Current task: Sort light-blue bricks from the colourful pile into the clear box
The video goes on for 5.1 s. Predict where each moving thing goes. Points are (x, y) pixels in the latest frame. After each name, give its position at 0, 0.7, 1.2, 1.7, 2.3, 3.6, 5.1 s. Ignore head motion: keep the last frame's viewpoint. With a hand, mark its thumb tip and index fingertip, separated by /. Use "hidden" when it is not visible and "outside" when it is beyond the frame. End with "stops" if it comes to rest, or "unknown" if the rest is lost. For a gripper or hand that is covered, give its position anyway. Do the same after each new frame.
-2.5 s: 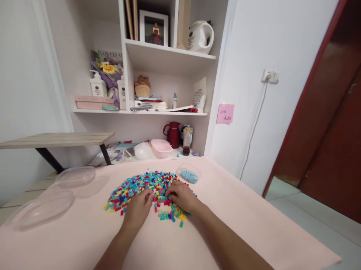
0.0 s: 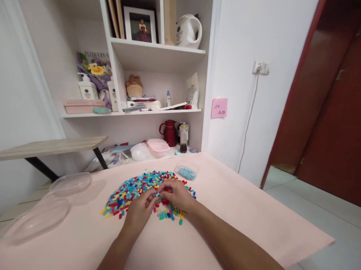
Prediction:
small light-blue brick: (157, 195) (156, 195) (157, 195) (184, 165) hidden hidden hidden
left hand: (155, 198)/(157, 196) (154, 198)/(156, 194) (154, 199)/(155, 197) (150, 194)/(151, 193) (148, 193)/(150, 193) (146, 192)/(148, 192) (145, 192)/(147, 192)
right hand: (161, 195)/(158, 195) (158, 196)/(157, 195) (158, 198)/(155, 194) (185, 167)/(183, 165) (198, 164)/(195, 163) (159, 204)/(156, 204) (169, 213)/(161, 211)

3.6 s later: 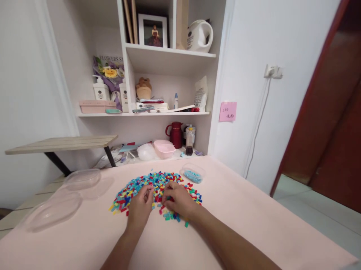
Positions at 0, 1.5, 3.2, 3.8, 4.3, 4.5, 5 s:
small light-blue brick: hidden hidden hidden hidden hidden (166, 195) (198, 165)
left hand: (153, 191)/(155, 191) (152, 191)/(154, 192) (161, 199)/(165, 193) (156, 197)/(160, 196) stops
right hand: (165, 204)/(162, 204) (175, 214)/(167, 211) (166, 193)/(164, 197) (168, 205)/(162, 200) (168, 205)/(165, 202) (168, 200)/(166, 200) (200, 166)/(198, 165)

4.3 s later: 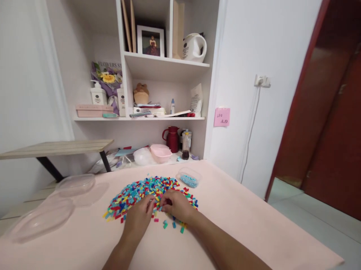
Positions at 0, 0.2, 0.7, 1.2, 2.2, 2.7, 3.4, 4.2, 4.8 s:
small light-blue brick: hidden (162, 200) (194, 169) hidden hidden hidden hidden hidden hidden
small light-blue brick: hidden hidden hidden hidden hidden hidden (160, 201) (160, 200) (169, 185)
left hand: (152, 201)/(156, 201) (152, 201)/(155, 202) (151, 201)/(154, 202) (149, 201)/(152, 202) (158, 207)/(162, 199) (157, 203)/(158, 195) (157, 203)/(159, 203) (157, 203)/(160, 200) (154, 200)/(156, 198)
right hand: (164, 210)/(162, 207) (164, 206)/(163, 206) (196, 170)/(194, 169) (168, 211)/(165, 209) (162, 202)/(161, 204) (163, 200)/(162, 198) (161, 205)/(161, 201) (162, 202)/(159, 201) (172, 187)/(169, 186)

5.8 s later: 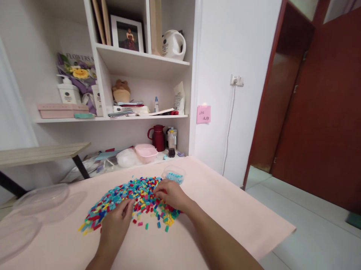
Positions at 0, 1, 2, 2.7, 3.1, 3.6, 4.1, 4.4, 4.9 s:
small light-blue brick: hidden hidden hidden hidden hidden (143, 203) (152, 190) (179, 168) hidden
right hand: (159, 192)/(155, 194) (156, 204)/(155, 197) (148, 211)/(141, 208) (143, 215)/(138, 217) (146, 200)/(145, 203) (144, 201)/(145, 206) (153, 189)/(154, 190) (180, 169)/(178, 170) (179, 171)/(176, 172)

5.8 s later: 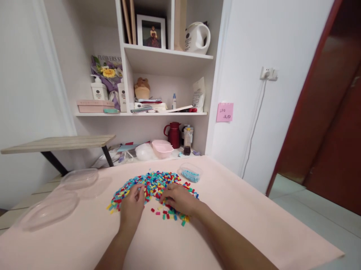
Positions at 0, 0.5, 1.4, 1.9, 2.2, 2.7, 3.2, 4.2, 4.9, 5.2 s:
small light-blue brick: hidden hidden hidden hidden (165, 201) (189, 168) hidden hidden hidden hidden
left hand: (144, 188)/(145, 189) (146, 190)/(147, 190) (149, 192)/(151, 195) (149, 193)/(152, 195) (150, 194)/(153, 196) (151, 196)/(154, 198) (152, 194)/(154, 197) (154, 198)/(155, 201) (154, 198)/(156, 202) (159, 202)/(161, 197)
right hand: (166, 203)/(160, 204) (169, 202)/(160, 203) (170, 198)/(162, 196) (170, 204)/(162, 203) (169, 202)/(164, 201) (190, 169)/(188, 167) (197, 167)/(193, 162) (178, 195)/(172, 195) (174, 199)/(171, 199) (170, 195)/(170, 198)

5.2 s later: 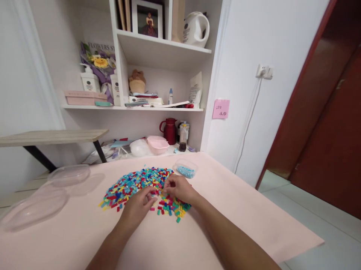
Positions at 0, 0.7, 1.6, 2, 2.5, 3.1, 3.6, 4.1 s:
small light-blue brick: hidden (151, 195) (181, 166) hidden hidden hidden hidden hidden
right hand: (165, 191)/(165, 194) (158, 197)/(153, 198) (181, 169)/(179, 166) (191, 164)/(189, 158) (176, 187)/(173, 187) (175, 189)/(170, 190) (173, 196)/(169, 193) (174, 196)/(172, 192)

